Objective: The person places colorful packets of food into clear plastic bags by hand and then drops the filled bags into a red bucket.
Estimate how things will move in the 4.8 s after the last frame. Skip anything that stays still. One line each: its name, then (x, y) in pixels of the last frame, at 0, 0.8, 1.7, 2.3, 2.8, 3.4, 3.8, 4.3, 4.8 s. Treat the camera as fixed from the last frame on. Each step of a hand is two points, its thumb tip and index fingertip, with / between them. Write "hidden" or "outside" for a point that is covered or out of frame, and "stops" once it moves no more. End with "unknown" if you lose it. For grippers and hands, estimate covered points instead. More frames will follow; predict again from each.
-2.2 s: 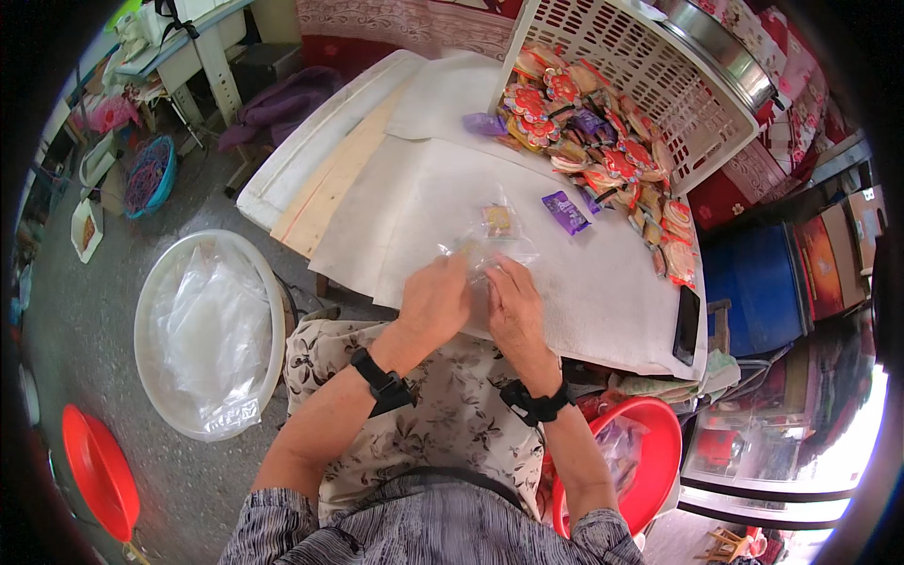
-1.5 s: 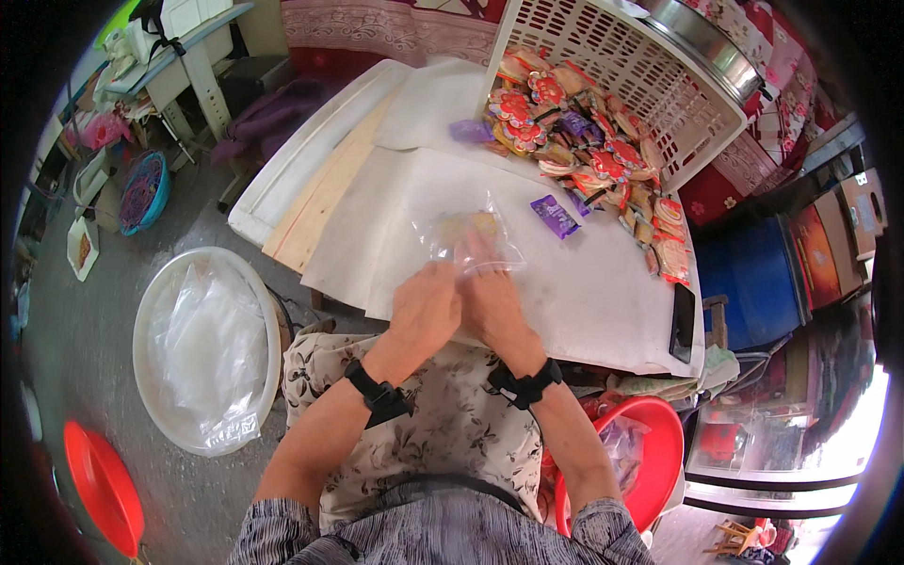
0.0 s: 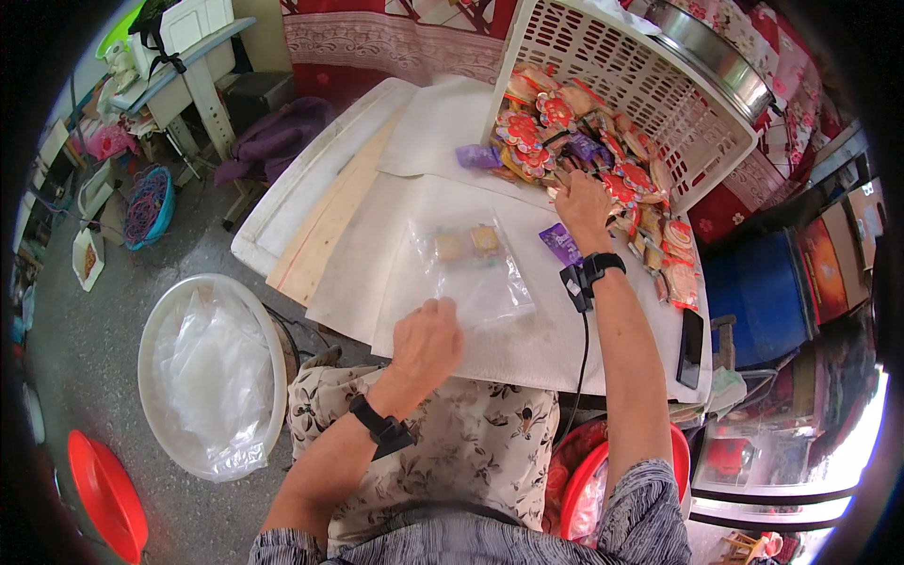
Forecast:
small tan biscuit packet: (561, 181) (498, 330) (465, 279) (456, 273) stops
small tan biscuit packet: hidden hidden hidden hidden (555, 182) (544, 192) (537, 307) (500, 308) (493, 295)
right hand: (560, 187)/(572, 177) (504, 339)/(513, 328) (481, 340)/(472, 321) (494, 328)/(491, 321) (558, 191)/(563, 177) (545, 201)/(551, 192) (540, 322)/(550, 311) (497, 323)/(509, 312) (485, 345)/(491, 325)

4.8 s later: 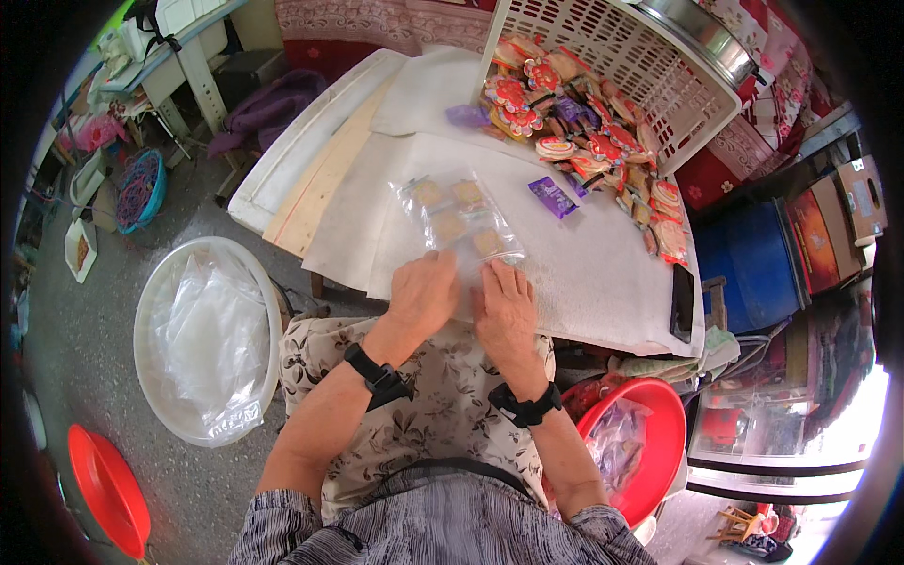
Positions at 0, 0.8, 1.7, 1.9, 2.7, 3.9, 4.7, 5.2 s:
clear plastic bag: (455, 223) (454, 219) (455, 220) (462, 224) (510, 275) (650, 449) hidden hidden
small tan biscuit packet: (427, 192) (427, 192) (425, 190) (431, 194) (490, 257) hidden hidden hidden
small tan biscuit packet: (448, 225) hidden hidden (450, 225) (499, 282) hidden hidden hidden
small tan biscuit packet: (486, 242) (489, 232) (476, 211) (479, 214) (531, 271) hidden hidden hidden
left hand: (450, 275)/(443, 270) (445, 274)/(458, 225) (445, 275)/(456, 231) (463, 301)/(468, 276) (501, 340)/(506, 340) (491, 296)/(494, 260) (499, 302)/(503, 268) (407, 283)/(401, 263)
right hand: (479, 291)/(484, 271) (471, 278)/(478, 259) (480, 269)/(483, 240) (493, 287)/(499, 257) (550, 333)/(537, 329) (665, 467)/(661, 449) (628, 352)/(621, 344) (557, 269)/(574, 246)

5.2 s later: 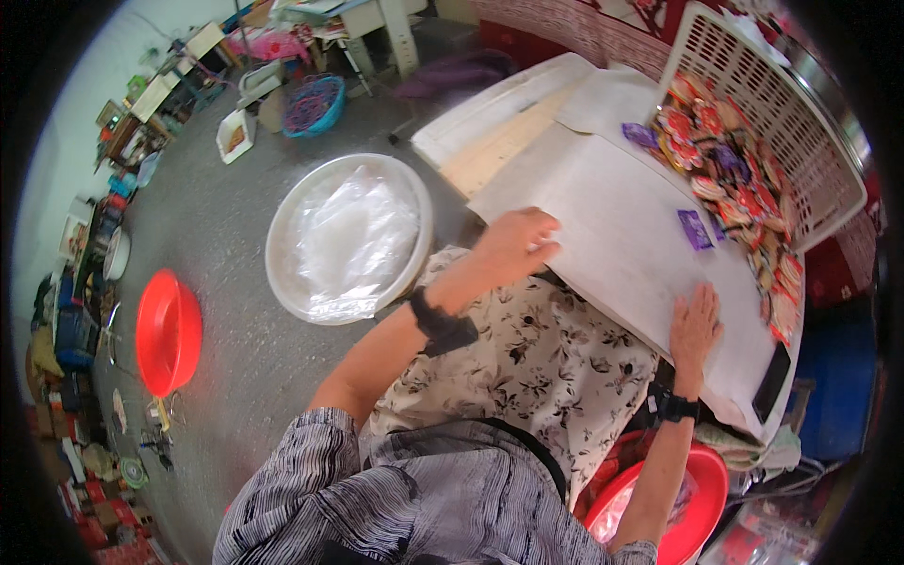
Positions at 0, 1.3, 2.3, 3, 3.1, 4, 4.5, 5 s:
clear plastic bag: hidden (426, 199) (613, 213) (612, 206) (609, 205) (612, 211) (611, 209) (613, 203)
round rice cracker packet with orange trim: hidden hidden (708, 187) (708, 187) (708, 187) (708, 187) (707, 190) (688, 285)
left hand: (556, 248)/(556, 231) (411, 174)/(419, 170) (608, 264)/(603, 255) (612, 247)/(604, 244) (610, 241)/(604, 237) (592, 261)/(596, 250) (590, 257)/(596, 249) (591, 251)/(597, 239)
right hand: (680, 301)/(701, 286) (675, 307)/(695, 287) (646, 247)/(642, 256) (635, 249)/(630, 260) (635, 249)/(629, 260) (675, 245)/(672, 244) (701, 199)/(697, 200) (703, 309)/(698, 317)

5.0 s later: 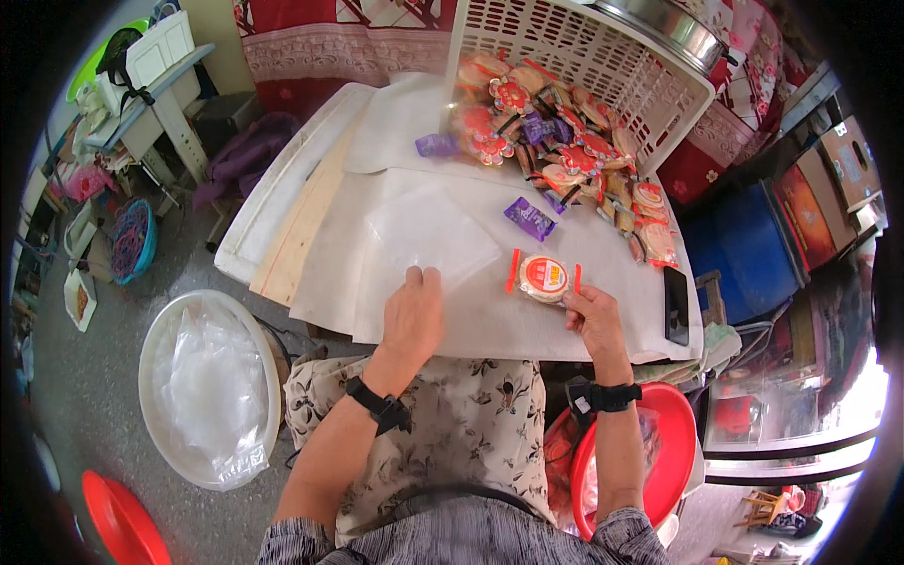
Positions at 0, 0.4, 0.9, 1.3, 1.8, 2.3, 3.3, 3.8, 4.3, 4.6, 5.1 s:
clear plastic bag: (431, 240) (433, 240) (438, 249) (438, 254) (457, 250) (451, 246) (456, 256) stops
round rice cracker packet with orange trim: (544, 277) (515, 314) (499, 281) (451, 266) (444, 244) (435, 237) stops
round rice cracker packet with orange trim: hidden hidden hidden hidden (560, 178) (560, 178) (573, 235) (577, 311) (564, 309) (557, 330) (521, 308)
left hand: (429, 298)/(429, 286) (434, 299)/(435, 289) (455, 309)/(456, 301) (456, 313)/(462, 302) (456, 315)/(470, 299) (445, 307)/(451, 292) (453, 314)/(452, 309) (452, 306)/(451, 305) (452, 310)/(449, 306) (456, 305)/(452, 304) (460, 320)/(463, 310)
right hand: (570, 291)/(568, 299) (551, 325)/(549, 334) (520, 303)/(515, 309) (487, 309)/(478, 308) (471, 320)/(460, 295) (463, 314)/(464, 297) (600, 252)/(596, 256) (576, 352)/(583, 340) (574, 320)/(579, 314) (574, 338)/(574, 337) (550, 304)/(544, 313)

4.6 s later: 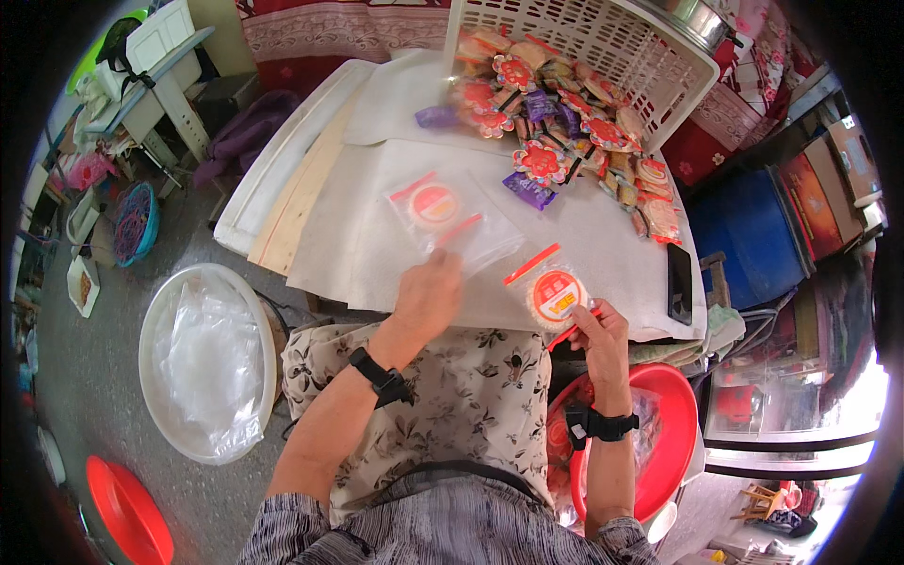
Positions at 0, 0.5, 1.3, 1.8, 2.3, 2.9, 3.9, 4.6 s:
clear plastic bag: (453, 223) (453, 224) (459, 234) (481, 278) (562, 325) (642, 457) (641, 455) hidden
round rice cracker packet with orange trim: (434, 205) (434, 205) (430, 212) (452, 259) (543, 306) (651, 445) hidden hidden
round rice cracker packet with orange trim: (557, 297) (520, 273) (487, 243) (531, 289) (616, 348) (647, 468) hidden hidden
left hand: (455, 273)/(450, 271) (459, 288)/(462, 278) (464, 295)/(457, 286) (487, 336)/(484, 334) (476, 296)/(471, 291) (465, 287)/(459, 283) (454, 288)/(445, 276) (482, 301)/(468, 285)
right hand: (575, 308)/(575, 308) (550, 273)/(544, 283) (540, 266)/(533, 258) (529, 290)/(514, 307) (602, 356)/(588, 349) (641, 481)/(638, 479) (622, 455)/(635, 456) (656, 413)/(654, 407)

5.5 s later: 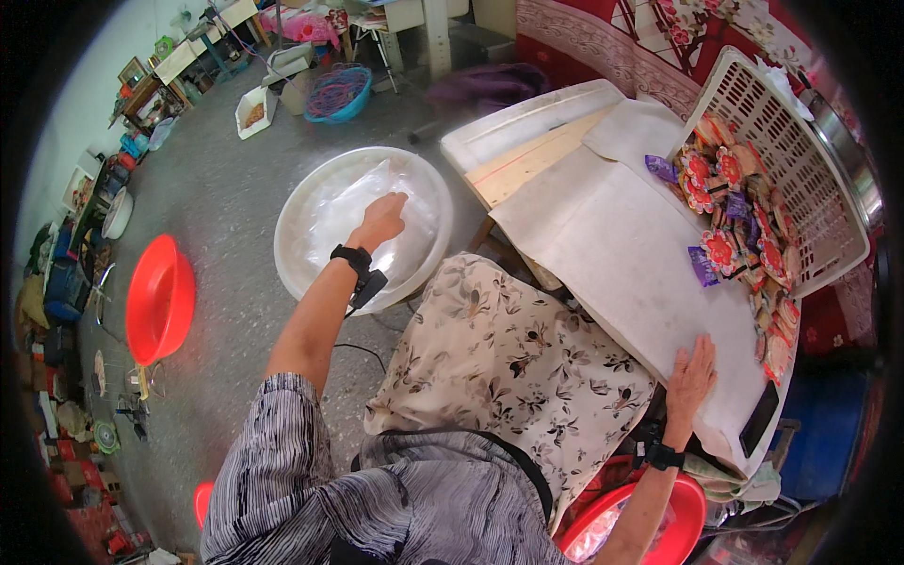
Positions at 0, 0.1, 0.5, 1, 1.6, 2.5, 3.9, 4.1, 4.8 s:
clear plastic bag: (364, 209) (366, 209) (405, 220) (610, 241) (622, 265) (601, 258) (626, 264) (624, 260) (630, 277)
left hand: (395, 215)/(401, 209) (396, 214)/(400, 211) (444, 184)/(441, 183) (649, 263)/(665, 252) (608, 247)/(606, 233) (570, 210)/(566, 213) (595, 214)/(594, 219) (594, 216)/(593, 221) (609, 230)/(600, 222)
right hand: (683, 353)/(701, 337) (683, 354)/(701, 338) (681, 356)/(700, 339) (675, 354)/(696, 338) (675, 356)/(696, 340) (625, 303)/(644, 274) (663, 218)/(654, 217) (658, 209)/(650, 210) (688, 287)/(690, 284)

